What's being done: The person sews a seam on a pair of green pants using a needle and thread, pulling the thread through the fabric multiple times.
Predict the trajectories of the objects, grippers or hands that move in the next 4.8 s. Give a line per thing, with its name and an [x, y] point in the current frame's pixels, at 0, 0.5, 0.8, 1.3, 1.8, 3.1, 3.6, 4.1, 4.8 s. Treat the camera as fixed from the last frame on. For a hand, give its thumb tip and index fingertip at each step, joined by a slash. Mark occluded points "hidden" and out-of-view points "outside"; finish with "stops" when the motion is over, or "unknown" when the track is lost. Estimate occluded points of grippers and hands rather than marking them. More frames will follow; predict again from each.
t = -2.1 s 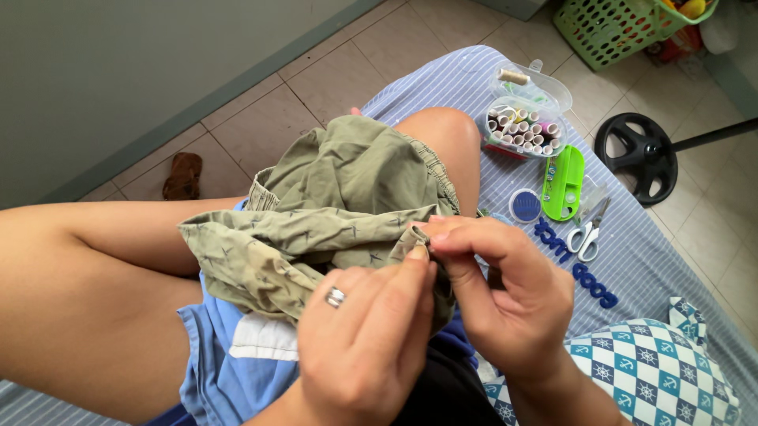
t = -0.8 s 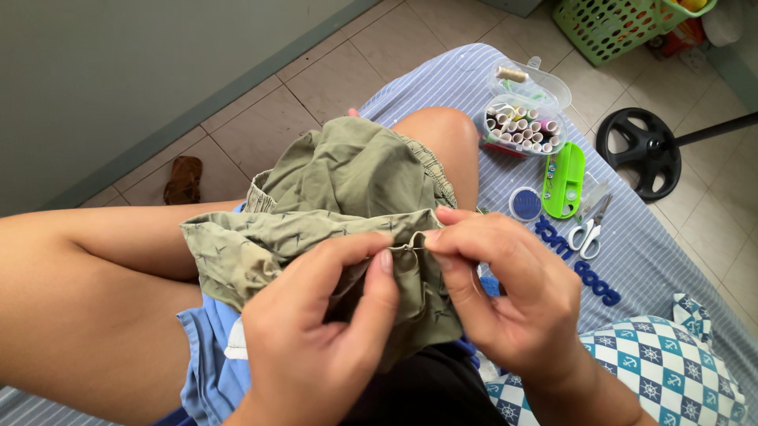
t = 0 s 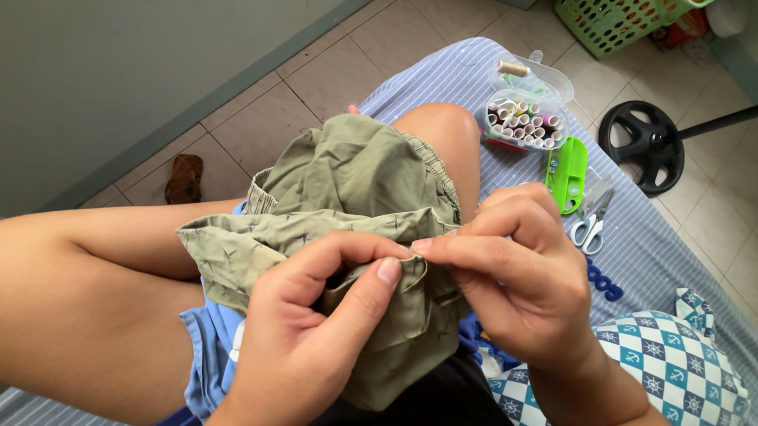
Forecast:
olive green pants: [343, 220] [344, 219] [344, 217] [347, 215] [349, 208] [385, 268] [346, 186] [381, 265] [379, 260]
sewing needle with thread: [419, 258] [419, 258] [420, 256] [422, 254] [411, 239] [406, 215] [409, 214] [671, 115] hidden
left hand: [388, 272]/[400, 266] [387, 273]/[402, 269] [387, 269]/[404, 267] [397, 268]/[406, 265] [396, 253]/[402, 253] [399, 220]/[401, 223] [407, 222]/[402, 215] [392, 229]/[402, 228] [376, 228]/[392, 218]
right hand: [436, 257]/[430, 242] [439, 256]/[428, 247] [438, 255]/[429, 249] [435, 252]/[438, 248] [430, 248]/[428, 238] [488, 175]/[506, 120] [414, 215]/[420, 217] [641, 151]/[625, 143] outside

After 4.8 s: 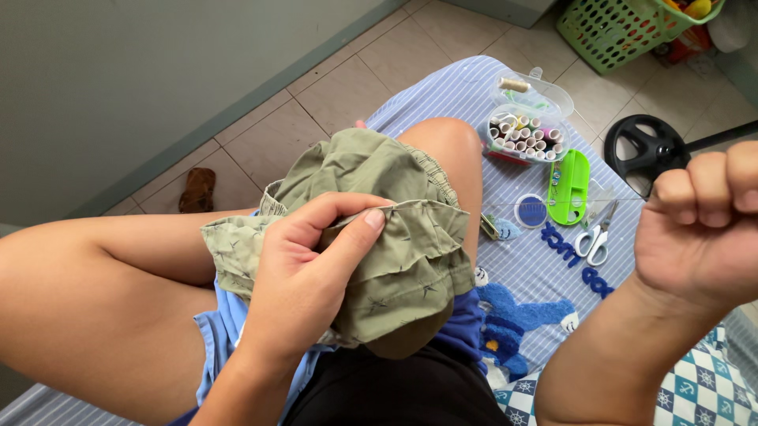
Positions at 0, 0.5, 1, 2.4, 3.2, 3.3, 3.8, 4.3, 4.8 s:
olive green pants: [379, 248] [365, 240] [352, 212] [349, 211] [357, 204] [357, 203] [354, 206] [347, 211] [339, 218]
sewing needle with thread: hidden hidden [427, 228] [409, 228] [504, 191] [477, 199] [413, 245] [410, 229] [413, 231]
left hand: [376, 219]/[391, 210] [401, 234]/[418, 226] [393, 246]/[381, 237] [377, 241]/[365, 235] [374, 234]/[369, 226] [374, 235]/[369, 226] [382, 241]/[375, 233] [386, 244]/[370, 240] [416, 255]/[404, 240]
right hand: outside/[747, 190] [477, 230]/[470, 227] [441, 231]/[450, 226] [419, 227]/[427, 217] [504, 190]/[515, 174] [491, 200]/[493, 186] [430, 249]/[430, 237] [424, 234]/[429, 225] [418, 225]/[429, 217]

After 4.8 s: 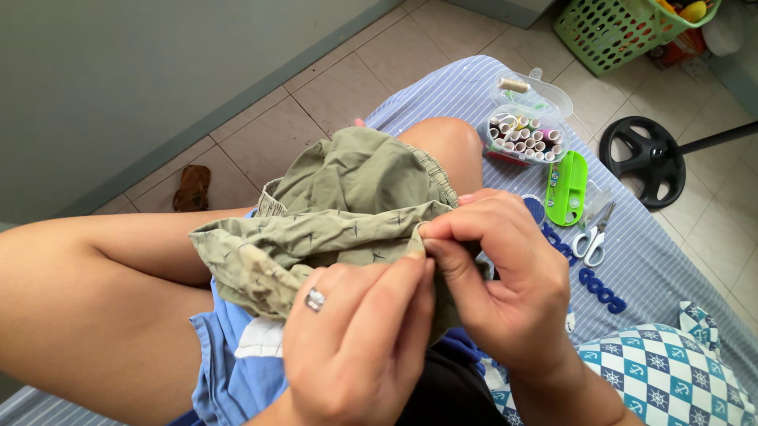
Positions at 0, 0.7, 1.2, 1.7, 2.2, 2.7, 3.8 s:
olive green pants: [346, 227] [356, 210] [354, 211] [350, 222] [348, 224] [351, 222] [358, 197]
sewing needle with thread: [422, 241] [429, 251] [425, 244] [422, 240] [415, 235] [422, 243] [408, 225]
left hand: [426, 267]/[416, 253] [403, 264]/[402, 259] [402, 262]/[396, 260] [412, 266]/[399, 257] [422, 256]/[412, 243] [402, 256]/[390, 249] [391, 235]/[399, 234]
right hand: [427, 235]/[439, 227] [441, 250]/[437, 249] [442, 242]/[439, 237] [435, 234]/[440, 226] [426, 230]/[429, 219] [437, 242]/[439, 231] [428, 228]/[424, 218]

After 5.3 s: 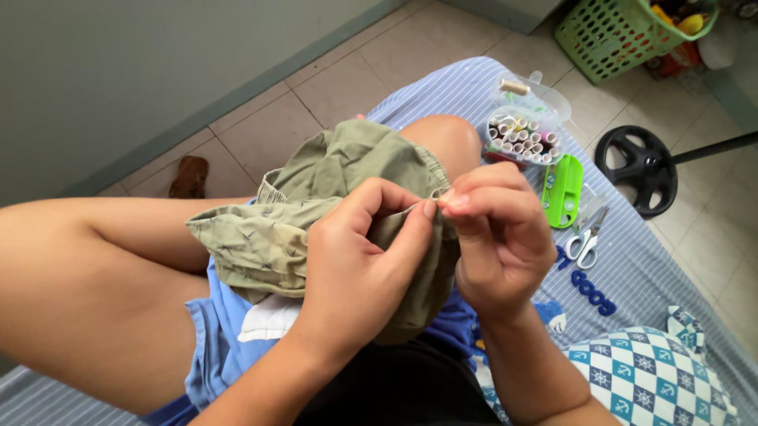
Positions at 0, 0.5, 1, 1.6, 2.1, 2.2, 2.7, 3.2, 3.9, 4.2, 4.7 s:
olive green pants: [338, 195] [376, 257] [374, 251] [365, 197] [380, 217] [387, 217] [372, 204] [356, 218] [362, 201] [365, 195] [365, 191]
sewing needle with thread: [436, 201] [645, 137] [660, 227] [457, 252] [482, 247] [476, 250] [450, 235] [435, 232] [438, 247] [437, 253] [438, 244]
left hand: [422, 207]/[413, 211] [401, 222]/[414, 213] [387, 212]/[398, 207] [400, 236]/[416, 222] [368, 247]/[363, 240] [375, 262]/[364, 257] [415, 252]/[407, 244] [421, 267]/[418, 245] [403, 255]/[397, 250] [408, 255]/[407, 255] [405, 250]/[409, 253]
right hand: [457, 201]/[468, 204] [675, 177]/[659, 173] outside/[757, 215] [478, 231]/[481, 222] [495, 249]/[499, 240] [492, 252]/[493, 246] [463, 240]/[473, 231] [450, 231]/[459, 226] [452, 242]/[454, 238] [450, 252]/[451, 248] [448, 247]/[451, 245]

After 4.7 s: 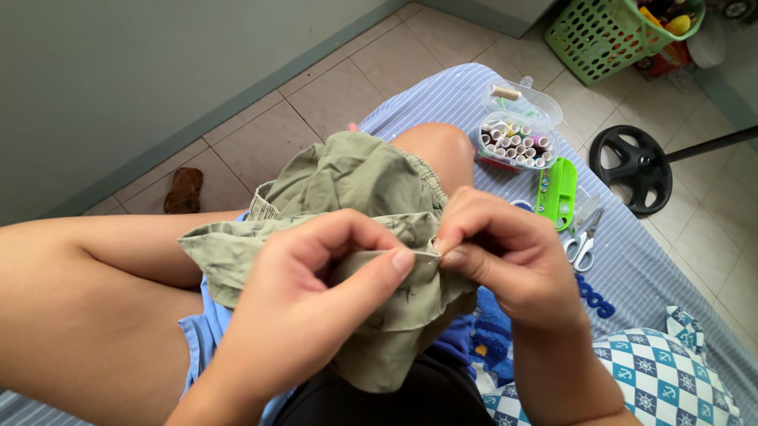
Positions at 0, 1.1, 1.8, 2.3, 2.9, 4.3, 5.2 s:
olive green pants: [361, 204] [341, 233] [348, 220] [350, 217] [344, 213] [323, 206] [320, 209]
sewing needle with thread: [436, 256] [416, 244] [429, 260] [431, 260] [420, 242] [409, 218] [398, 208]
left hand: [403, 263]/[407, 266] [419, 269]/[409, 259] [399, 273]/[393, 267] [400, 275]/[394, 269] [403, 252]/[398, 255] [393, 222]/[389, 230] [396, 212]/[387, 218]
right hand: [446, 259]/[449, 256] [431, 243]/[433, 233] [438, 258]/[444, 253] [440, 260]/[445, 255] [423, 240]/[429, 239] [417, 230]/[424, 210] [407, 203]/[410, 195]

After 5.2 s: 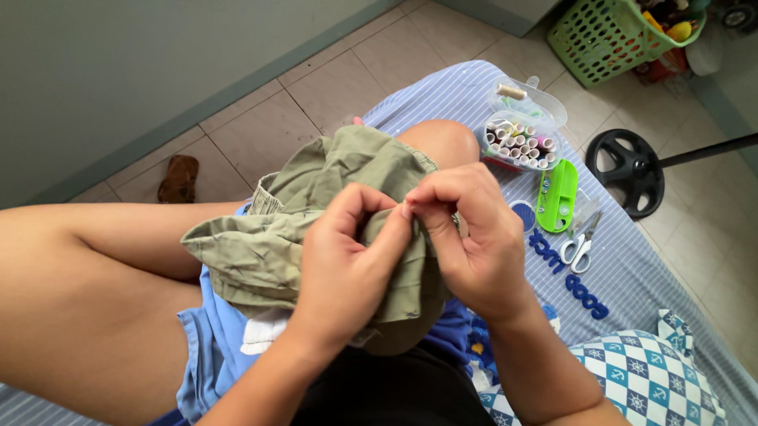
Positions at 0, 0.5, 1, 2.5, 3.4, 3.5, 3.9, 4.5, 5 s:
olive green pants: [326, 204] [361, 247] [370, 254] [378, 245] [396, 259] [399, 257] [384, 239] [378, 242] [378, 246]
sewing needle with thread: [406, 205] [630, 138] [612, 224] [623, 214] [505, 173] [452, 208] [425, 219] [450, 193] [438, 201]
left hand: [404, 209]/[395, 214] [374, 206]/[372, 212] [375, 220]/[367, 227] [370, 211]/[361, 219] [399, 227]/[396, 234] [400, 230]/[393, 236] [424, 245]/[410, 237] [421, 246]/[412, 246] [424, 246]/[415, 242]
right hand: [416, 201]/[420, 192] [624, 161]/[600, 170] outside/[740, 213] outside/[753, 218] [490, 187]/[501, 190] [476, 199]/[481, 179] [433, 219]/[435, 211] [485, 190]/[459, 181] [444, 190]/[460, 184]

